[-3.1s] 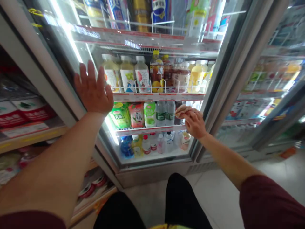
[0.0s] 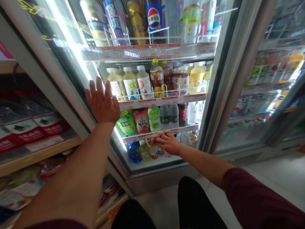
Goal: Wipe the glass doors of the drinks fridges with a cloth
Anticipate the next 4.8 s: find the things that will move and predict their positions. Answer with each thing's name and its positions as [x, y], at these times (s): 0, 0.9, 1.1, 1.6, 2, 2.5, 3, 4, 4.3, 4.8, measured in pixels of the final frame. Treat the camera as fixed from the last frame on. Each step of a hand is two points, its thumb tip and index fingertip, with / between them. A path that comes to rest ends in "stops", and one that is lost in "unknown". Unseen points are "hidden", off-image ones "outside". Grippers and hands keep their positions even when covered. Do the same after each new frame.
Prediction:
beige patterned cleaning cloth: [157, 138] [188, 126] [200, 106] [205, 96] [187, 83] [156, 97] [138, 91] [125, 49] [152, 39] [180, 65]
right hand: [159, 142]/[154, 141] [190, 129]/[185, 124] [196, 117]/[196, 110] [196, 108]/[196, 100] [178, 100]/[178, 89] [157, 103]/[150, 95] [138, 97]/[129, 89] [130, 61]/[119, 45] [153, 62]/[145, 48] [179, 76]/[174, 65]

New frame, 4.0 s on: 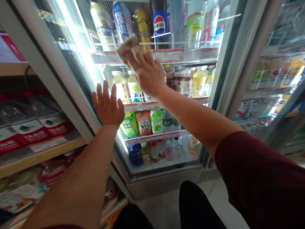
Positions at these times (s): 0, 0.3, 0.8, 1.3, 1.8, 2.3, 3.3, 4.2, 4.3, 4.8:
beige patterned cleaning cloth: [132, 54] [159, 44] [185, 70] [203, 98] [195, 120] [171, 120] [143, 144] [182, 137] [190, 129] [207, 127]
right hand: [137, 65]/[127, 50] [159, 66]/[151, 53] [184, 80]/[178, 69] [201, 104]/[199, 98] [196, 123]/[191, 120] [172, 125]/[165, 122] [148, 151]/[140, 148] [186, 140]/[178, 136] [191, 136]/[186, 130] [203, 133]/[203, 127]

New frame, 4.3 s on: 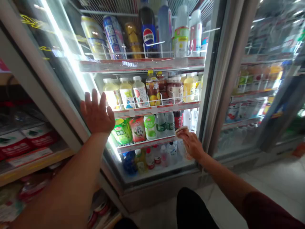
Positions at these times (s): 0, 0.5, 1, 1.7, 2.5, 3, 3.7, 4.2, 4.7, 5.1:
beige patterned cleaning cloth: [183, 134] [199, 131] [195, 144] [169, 132] [96, 86] [107, 98] [108, 111] [114, 110] [127, 126] [115, 119]
left hand: [111, 109]/[103, 93] [111, 109]/[103, 93] [111, 109]/[103, 93] [112, 108]/[104, 94] [108, 106]/[94, 94] [116, 110]/[104, 96] [118, 117]/[112, 110] [126, 121]/[121, 108] [138, 127]/[127, 116] [127, 127]/[124, 112]
right hand: [184, 141]/[179, 135] [196, 138]/[196, 132] [192, 145]/[194, 140] [168, 139]/[165, 132] [105, 108]/[102, 104] [156, 88]/[150, 74] [159, 88]/[154, 74] stops

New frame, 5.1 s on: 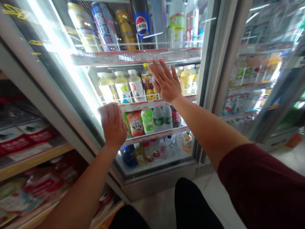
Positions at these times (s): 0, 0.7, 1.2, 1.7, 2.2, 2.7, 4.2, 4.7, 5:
beige patterned cleaning cloth: [111, 114] [109, 126] [104, 126] [110, 116] [124, 104] [124, 94] [143, 102] [163, 111] [149, 92]
left hand: [123, 121]/[119, 106] [122, 128]/[111, 117] [116, 129]/[105, 117] [124, 122]/[114, 109] [134, 113]/[133, 100] [134, 107]/[136, 92] [148, 110]/[152, 96] [162, 115]/[170, 106] [157, 106]/[161, 93]
right hand: [155, 81]/[148, 67] [154, 83]/[148, 68] [153, 84]/[149, 67] [154, 84]/[149, 67] [154, 84]/[149, 67] [154, 84]/[149, 68] [173, 91]/[171, 77] [175, 95]/[177, 80] [177, 96]/[177, 82]

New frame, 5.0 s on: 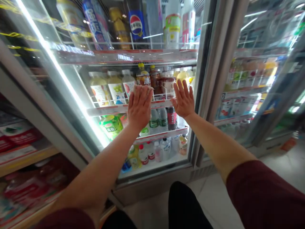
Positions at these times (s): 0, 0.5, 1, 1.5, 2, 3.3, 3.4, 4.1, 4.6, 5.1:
beige patterned cleaning cloth: [142, 94] [137, 114] [130, 127] [110, 134] [111, 155] [124, 102] [135, 115] [137, 80] [146, 81] [125, 61]
left hand: [151, 109]/[155, 95] [139, 122]/[148, 113] [131, 131]/[138, 121] [117, 138]/[116, 126] [118, 153]/[113, 141] [135, 113]/[133, 99] [139, 120]/[141, 108] [147, 99]/[149, 82] [155, 99]/[158, 83] [139, 79]/[139, 61]

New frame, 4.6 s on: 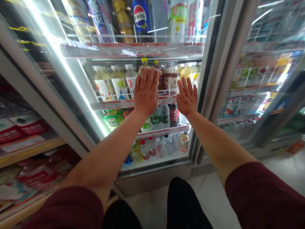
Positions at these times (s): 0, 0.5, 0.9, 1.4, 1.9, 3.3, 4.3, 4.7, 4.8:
beige patterned cleaning cloth: [149, 75] [127, 54] [86, 15] [114, 32] [119, 69] [77, 81] [105, 54] [122, 50] [143, 69]
left hand: [157, 95]/[161, 78] [141, 73]/[141, 54] [114, 42]/[107, 13] [129, 58]/[136, 43] [118, 79]/[127, 69] [91, 92]/[90, 74] [123, 78]/[126, 59] [135, 74]/[141, 56] [145, 85]/[156, 74]
right hand: [178, 94]/[177, 81] [178, 95]/[177, 82] [175, 68]/[179, 49] [175, 71]/[179, 52] [176, 71]/[179, 52] [176, 71]/[178, 51] [176, 71]/[177, 50] [178, 70]/[177, 52] [179, 70]/[178, 52]

